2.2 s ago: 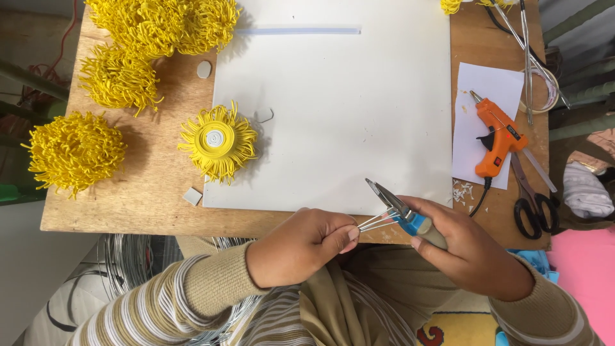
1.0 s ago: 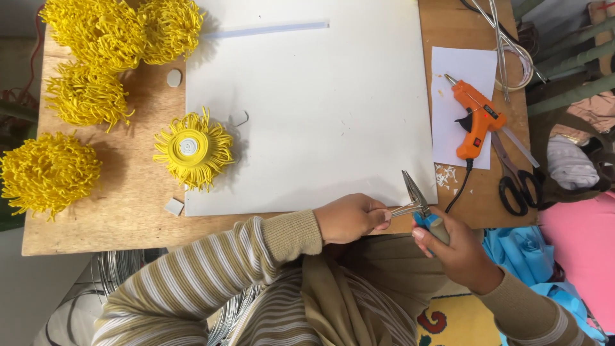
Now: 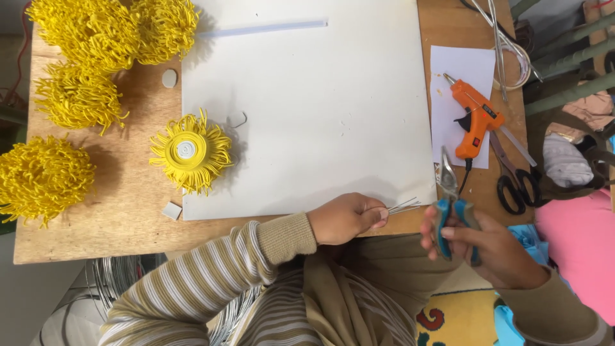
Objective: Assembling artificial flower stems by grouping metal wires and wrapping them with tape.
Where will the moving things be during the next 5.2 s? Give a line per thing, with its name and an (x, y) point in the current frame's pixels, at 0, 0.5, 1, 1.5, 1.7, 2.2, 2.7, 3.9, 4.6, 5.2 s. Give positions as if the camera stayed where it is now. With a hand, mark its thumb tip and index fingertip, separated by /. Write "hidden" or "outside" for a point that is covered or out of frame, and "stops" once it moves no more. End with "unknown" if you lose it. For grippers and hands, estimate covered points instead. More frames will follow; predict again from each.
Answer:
blue-handled needle-nose pliers: (450, 195) (472, 174) (459, 184) (452, 191) (424, 191) (400, 189) (392, 183) (380, 171) (382, 163) (380, 161)
bundle of thin metal wires: (392, 210) (382, 199) (392, 205) (380, 201) (362, 189) (351, 185) (347, 180) (345, 171) stops
left hand: (385, 210)/(373, 228) (372, 202)/(364, 222) (384, 208)/(371, 227) (370, 205)/(352, 224) (353, 200)/(337, 213) (339, 197)/(325, 205) (337, 192)/(324, 199) (313, 189)/(319, 197) (323, 186)/(320, 193) (317, 186)/(317, 193)
right hand: (444, 229)/(427, 215) (461, 215)/(439, 196) (455, 207)/(445, 206) (447, 228)/(419, 201) (420, 224)/(396, 200) (399, 215)/(381, 188) (394, 204)/(386, 179) (374, 202)/(358, 193) (386, 200)/(363, 166) (386, 197)/(365, 160)

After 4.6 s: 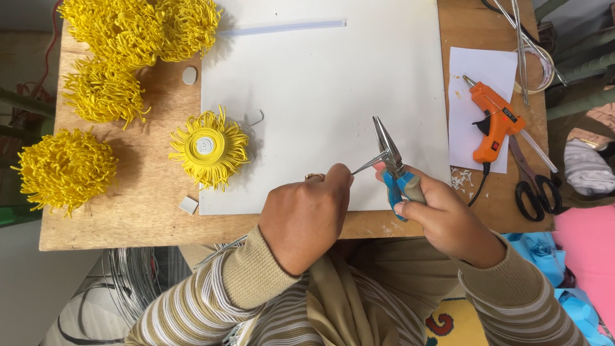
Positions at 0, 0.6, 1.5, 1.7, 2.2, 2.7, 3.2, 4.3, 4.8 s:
blue-handled needle-nose pliers: (395, 165) (393, 163) (392, 162) (396, 159) (388, 163) (387, 162) (386, 163) (411, 187) (441, 166)
bundle of thin metal wires: (357, 170) (356, 169) (351, 171) (352, 171) (355, 171) (355, 171) (355, 172) (381, 189) (348, 153)
left hand: (335, 186)/(332, 194) (330, 186)/(329, 193) (328, 189)/(326, 194) (326, 190)/(327, 195) (335, 186)/(331, 193) (344, 181)/(331, 191) (339, 179)/(333, 195) (370, 198)/(358, 206) (338, 162)/(333, 187)
right hand: (399, 203)/(376, 168) (398, 200)/(378, 162) (402, 194)/(374, 166) (404, 195)/(376, 167) (390, 196)/(375, 181) (399, 192)/(373, 175) (379, 189)/(372, 173) (396, 201)/(399, 221) (440, 187)/(443, 164)

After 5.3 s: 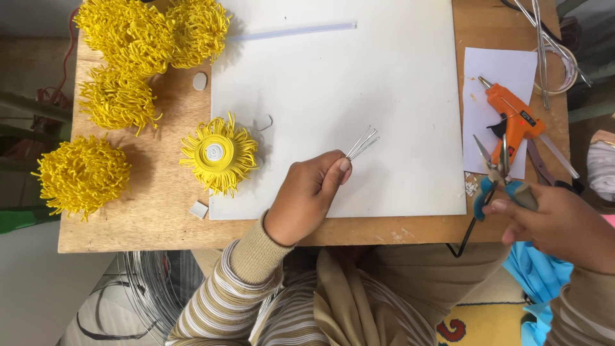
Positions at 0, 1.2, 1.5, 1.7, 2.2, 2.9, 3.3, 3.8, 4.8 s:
blue-handled needle-nose pliers: (498, 178) (319, 148) stops
bundle of thin metal wires: (353, 154) (301, 137) (327, 93) (316, 80) (315, 85) (311, 89) (314, 79) (318, 82) (337, 79)
left hand: (344, 162)/(338, 187) (296, 142)/(307, 170) (333, 39)/(337, 70) (319, 30)/(322, 51) (315, 43)/(319, 62) (309, 45)/(313, 65) (294, 22)/(307, 46) (300, 19)/(316, 42) (319, 3)/(332, 34)
right hand: (493, 198)/(490, 205) (324, 168)/(339, 165) (358, 122)/(343, 89) (397, 169)/(381, 140) (417, 113)/(430, 68) (384, 146)/(393, 99) (367, 145)/(347, 125) (341, 148)/(330, 154) (351, 127)/(339, 116)

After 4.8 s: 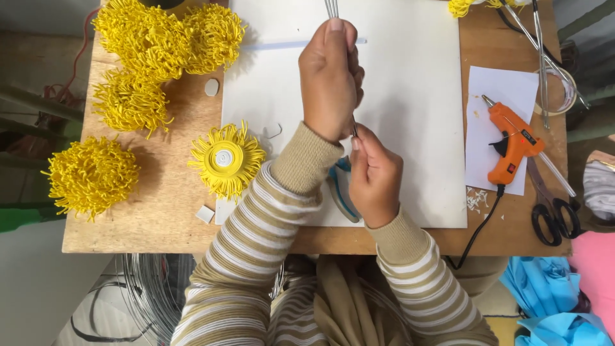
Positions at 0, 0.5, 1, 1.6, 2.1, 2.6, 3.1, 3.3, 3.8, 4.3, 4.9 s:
bundle of thin metal wires: (348, 96) (352, 85) (339, 89) (340, 82) (341, 82) (342, 82) (339, 98) (346, 74) (341, 86) (350, 93) (351, 115)
left hand: (336, 24)/(347, 54) outside/(333, 19) outside/(318, 14) (341, 8)/(316, 6) (343, 3)/(319, 6) (338, 4)/(318, 10) (339, 2)/(330, 16) outside/(332, 7) outside/(350, 8) outside/(356, 22) outside/(366, 13)
right hand: (359, 142)/(347, 131) (364, 141)/(341, 138) (355, 147)/(330, 140) (350, 163)/(326, 149) (349, 167)/(330, 163) (351, 156)/(330, 151) (341, 152)/(328, 159) (351, 150)/(340, 159) (349, 152)/(325, 150) (343, 152)/(333, 147) (347, 144)/(337, 138)

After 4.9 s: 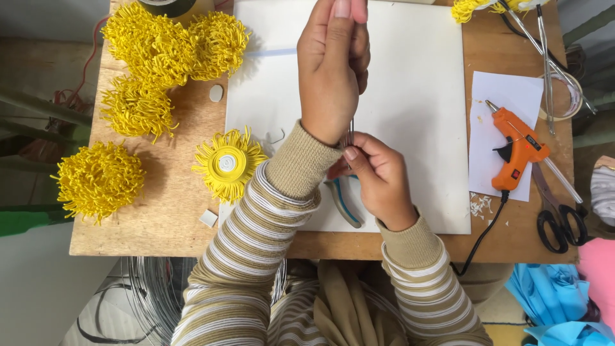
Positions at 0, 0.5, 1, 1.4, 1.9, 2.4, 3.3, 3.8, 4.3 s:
bundle of thin metal wires: (351, 123) (360, 93) (355, 111) (351, 125) (346, 92) (335, 87) (343, 119) (378, 75) hidden
left hand: (347, 2)/(364, 25) (366, 1)/(366, 27) outside/(370, 33) outside/(358, 39) (368, 45)/(341, 32) (339, 1)/outside outside/(354, 36) (378, 13)/(385, 54) outside/(362, 35)
right hand: (348, 151)/(338, 145) (365, 139)/(354, 154) (356, 146)/(344, 150) (355, 144)/(343, 152) (348, 157)/(329, 132) (332, 190)/(337, 143) (357, 173)/(345, 147) (355, 137)/(356, 158) (347, 150)/(355, 165)

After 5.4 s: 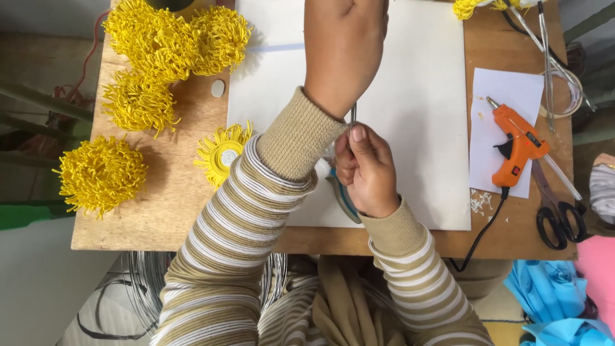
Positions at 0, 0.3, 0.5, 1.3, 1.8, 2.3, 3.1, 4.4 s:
bundle of thin metal wires: (354, 111) (366, 81) (382, 74) (356, 118) (358, 116) (366, 92) (365, 79) (354, 110)
left hand: outside/(351, 25) outside/(384, 21) (374, 50)/(422, 31) outside/(371, 36) outside/(383, 21) (382, 1)/(383, 20) (360, 2)/(392, 10) outside/(365, 26)
right hand: (357, 131)/(345, 154) (367, 132)/(354, 156) (379, 136)/(365, 163) (357, 156)/(353, 181) (363, 140)/(355, 165) (367, 144)/(359, 170) (366, 142)/(363, 169) (352, 149)/(339, 149)

